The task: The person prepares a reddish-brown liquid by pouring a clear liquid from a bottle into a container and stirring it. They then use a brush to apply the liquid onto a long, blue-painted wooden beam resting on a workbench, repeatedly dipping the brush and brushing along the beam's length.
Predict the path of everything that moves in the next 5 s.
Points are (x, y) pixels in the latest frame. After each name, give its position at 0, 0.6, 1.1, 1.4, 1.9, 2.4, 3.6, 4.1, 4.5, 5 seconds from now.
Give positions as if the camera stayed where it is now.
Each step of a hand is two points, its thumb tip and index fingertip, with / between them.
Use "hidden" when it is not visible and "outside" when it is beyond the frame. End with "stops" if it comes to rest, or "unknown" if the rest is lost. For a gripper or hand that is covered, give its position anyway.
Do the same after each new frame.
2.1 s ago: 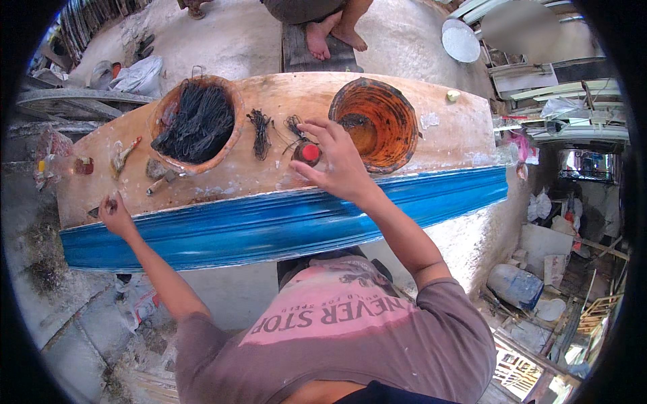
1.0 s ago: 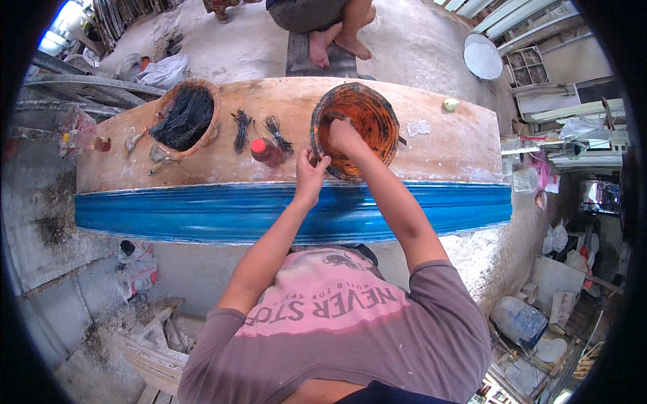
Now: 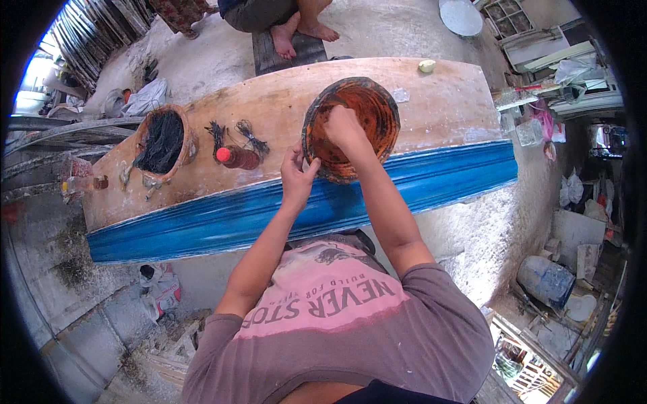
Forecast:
orange bucket with black stains: (351, 129) (348, 129) (345, 125) (354, 126) (351, 130) (353, 136) (369, 128) (364, 111) (396, 103) (414, 104)
metal scraper with pale handle: (332, 112) (328, 111) (343, 109) (347, 117) (352, 129) (339, 133) (384, 143) (503, 140) (486, 135) (453, 126)
left hand: (321, 159)/(312, 146) (315, 157)/(306, 147) (311, 154)/(303, 143) (320, 154)/(313, 140) (312, 152)/(306, 141) (313, 157)/(308, 146) (322, 147)/(317, 135) (331, 148)/(318, 133) (366, 139)/(352, 130) (385, 138)/(375, 132)
right hand: (335, 122)/(338, 119) (335, 129)/(336, 129) (359, 122)/(359, 119) (352, 117)/(353, 119) (361, 132)/(366, 129) (343, 140)/(342, 137) (392, 149)/(386, 140) (500, 138)/(499, 135) (494, 130)/(498, 131) (422, 108)/(420, 102)

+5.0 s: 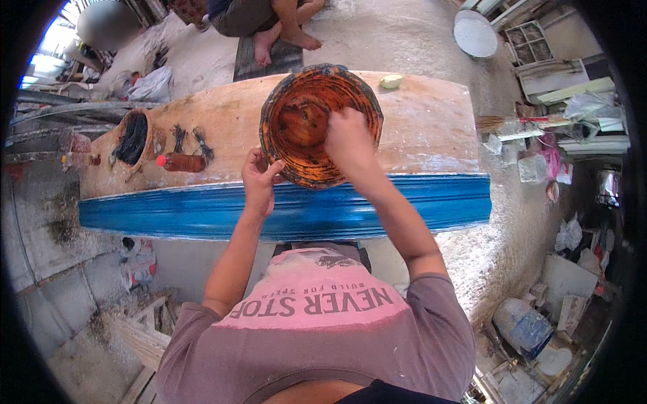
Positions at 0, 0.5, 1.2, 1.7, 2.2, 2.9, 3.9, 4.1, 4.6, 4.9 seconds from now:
orange bucket with black stains: (320, 126) (322, 141) (305, 145) (308, 133) (307, 139) (303, 133) (314, 126) (305, 124) (304, 118) (323, 114)
metal scraper with pale handle: (395, 151) (305, 138) (300, 136) (295, 141) (275, 138) hidden (462, 137) (490, 156) (468, 147) (376, 142)
left hand: (284, 162)/(274, 155) (284, 181)/(274, 168) (270, 185)/(257, 179) (271, 181)/(257, 173) (269, 188)/(254, 183) (281, 192)/(271, 188) (281, 163)/(271, 152) (269, 166)/(260, 157) (276, 164)/(264, 158) (294, 160)/(281, 151)
right hand: (337, 130)/(339, 123) (306, 160)/(309, 155) (309, 164)/(307, 149) (311, 160)/(305, 134) (294, 169)/(285, 153) (291, 165)/(288, 150) (464, 147)/(462, 134) (491, 156)/(492, 153) (467, 153)/(470, 147) (381, 149)/(376, 130)

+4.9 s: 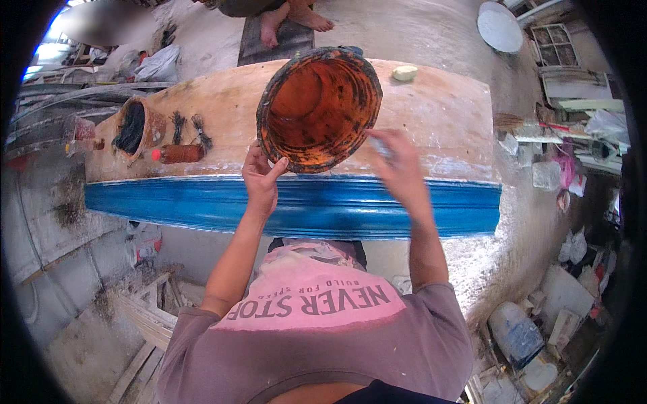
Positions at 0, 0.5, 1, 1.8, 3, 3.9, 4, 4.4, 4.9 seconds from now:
orange bucket with black stains: (318, 110) (313, 109) (326, 104) (240, 117) (230, 117) stops
metal scraper with pale handle: (378, 145) (308, 148) (332, 161) (510, 162) hidden (410, 130) stops
clear plastic bottle: (180, 154) (180, 154) (180, 154) (180, 154) (180, 154) (176, 152) (174, 152) (155, 167) (152, 181)
red bottle cap: (156, 155) (156, 155) (156, 155) (156, 155) (156, 155) (160, 150) (160, 150) (137, 172) (121, 190)
left hand: (285, 159)/(272, 148) (286, 170)/(274, 162) (295, 178)/(285, 173) (222, 162)/(221, 157) (166, 194)/(166, 192) (197, 144)/(184, 142) (195, 143)/(184, 141) (188, 158)/(176, 150) (183, 179)/(173, 156)
right hand: (383, 152)/(379, 131) (304, 134)/(299, 117) (324, 157)/(324, 141) (501, 162)/(504, 162) (513, 164)/(513, 166) (359, 128)/(369, 114) (310, 131)/(317, 116) (151, 179)/(151, 161) (147, 184)/(142, 166)

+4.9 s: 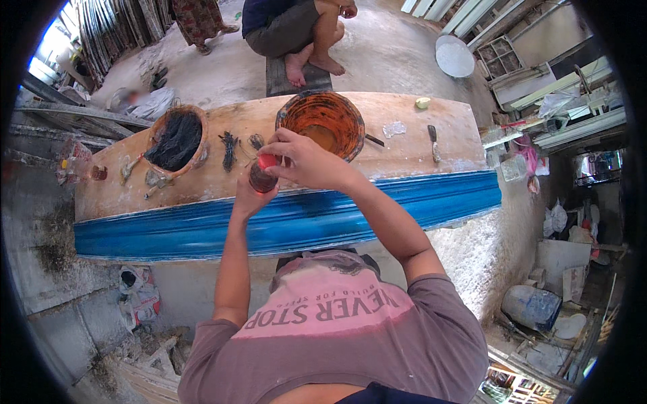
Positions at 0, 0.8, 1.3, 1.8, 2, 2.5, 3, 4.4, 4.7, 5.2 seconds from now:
clear plastic bottle: (264, 176) (302, 141) (304, 136) (298, 124) (298, 119) (301, 112) (305, 109) (309, 114) (307, 116) (304, 125)
red bottle cap: (267, 161) (368, 135) hidden hidden hidden hidden (318, 109) hidden hidden (321, 129)
left hand: (278, 186)/(268, 161) (280, 169)/(275, 148) (280, 170)/(275, 150) (277, 170)/(274, 149) (276, 165)/(273, 147) (271, 161)/(268, 142) (272, 158)/(267, 140) (276, 167)/(271, 138) (276, 168)/(270, 141) (281, 174)/(272, 149)
right hand: (272, 171)/(265, 152) (366, 140)/(361, 136) (364, 135)/(364, 149) (373, 147)/(372, 158) (369, 150)/(368, 163) (313, 171)/(311, 183) (283, 150)/(279, 158) (291, 141)/(292, 156) (289, 144)/(290, 157) (288, 146)/(287, 155)

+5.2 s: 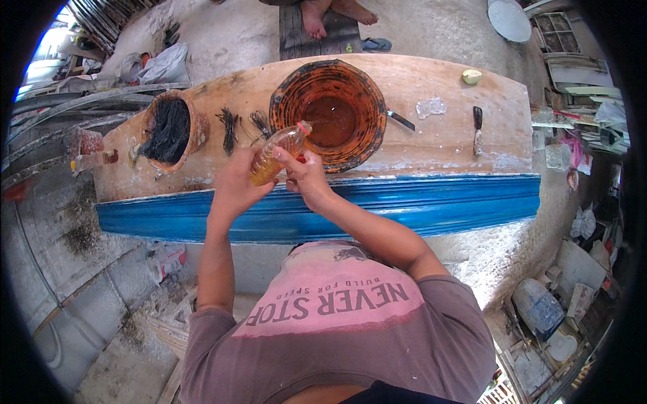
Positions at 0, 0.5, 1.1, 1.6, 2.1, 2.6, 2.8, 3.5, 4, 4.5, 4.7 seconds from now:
orange bucket with black stains: (328, 116) (328, 116) (328, 116) (328, 116) (328, 116) (328, 116) (328, 116) (328, 116) (321, 112) (299, 100) (294, 97)
clear plastic bottle: (277, 155) (279, 158) (297, 211) (309, 202) (287, 212) (137, 216) (110, 193) (129, 158) stops
red bottle cap: (301, 159) (311, 170) (282, 252) (316, 226) (159, 229) (98, 227) (86, 198) (109, 160) stops
crumpled grey rag: hidden hidden (157, 162) (157, 162) (157, 162) (157, 162) (157, 162) (157, 162) (155, 159) (151, 144) (146, 149)
left hand: (273, 180)/(262, 150) (297, 181)/(280, 153) (313, 220)/(311, 186) (318, 211)/(319, 177) (306, 221)/(303, 192) (183, 201)/(172, 190) (127, 179)/(120, 180) (145, 157)/(139, 161) (174, 160)/(167, 158) (166, 152)/(158, 150) (163, 168)/(156, 173)
right hand: (278, 150)/(281, 155) (315, 157)/(310, 142) (338, 200)/(319, 182) (338, 152)/(351, 149) (311, 157)/(330, 160) (193, 195)/(212, 191) (238, 177)/(248, 187) (361, 172)/(369, 172) (349, 155)/(374, 145) (333, 133)/(350, 121) (343, 130)/(359, 124)

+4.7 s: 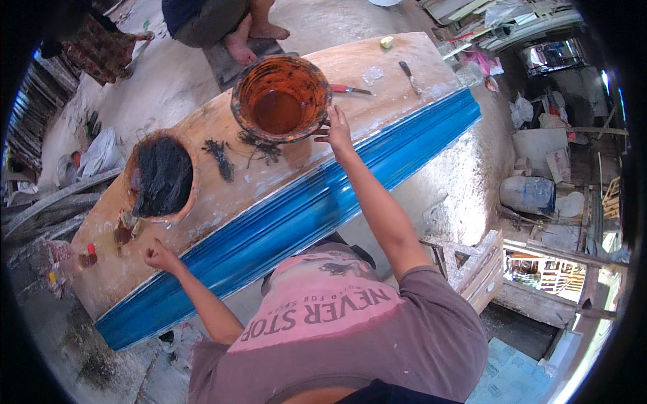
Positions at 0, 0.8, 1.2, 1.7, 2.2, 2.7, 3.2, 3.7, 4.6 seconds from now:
metal scraper with pale handle: (409, 78) (409, 78) (409, 78) (337, 105) (338, 108) (338, 108) (338, 108) hidden hidden
red-handled knife: (349, 89) (328, 65) (335, 66) stops
paintbrush with pale handle: hidden hidden hidden hidden hidden hidden (135, 237) (147, 240) (298, 94)
left hand: (156, 236)/(149, 246) (258, 254)/(248, 260) (276, 259)/(264, 266) (297, 268)/(286, 277) (317, 302)/(309, 305) (334, 397)/(306, 389) (195, 386)/(173, 377) (211, 360)/(206, 355) (282, 304)/(272, 298)
right hand: (328, 112)/(334, 106) (304, 78)/(302, 71) (386, 69)/(392, 65) (351, 105)/(345, 97) (326, 138)/(324, 126) (221, 262)/(216, 257) (145, 223)/(140, 218) (152, 234)/(148, 227) (299, 92)/(296, 82)

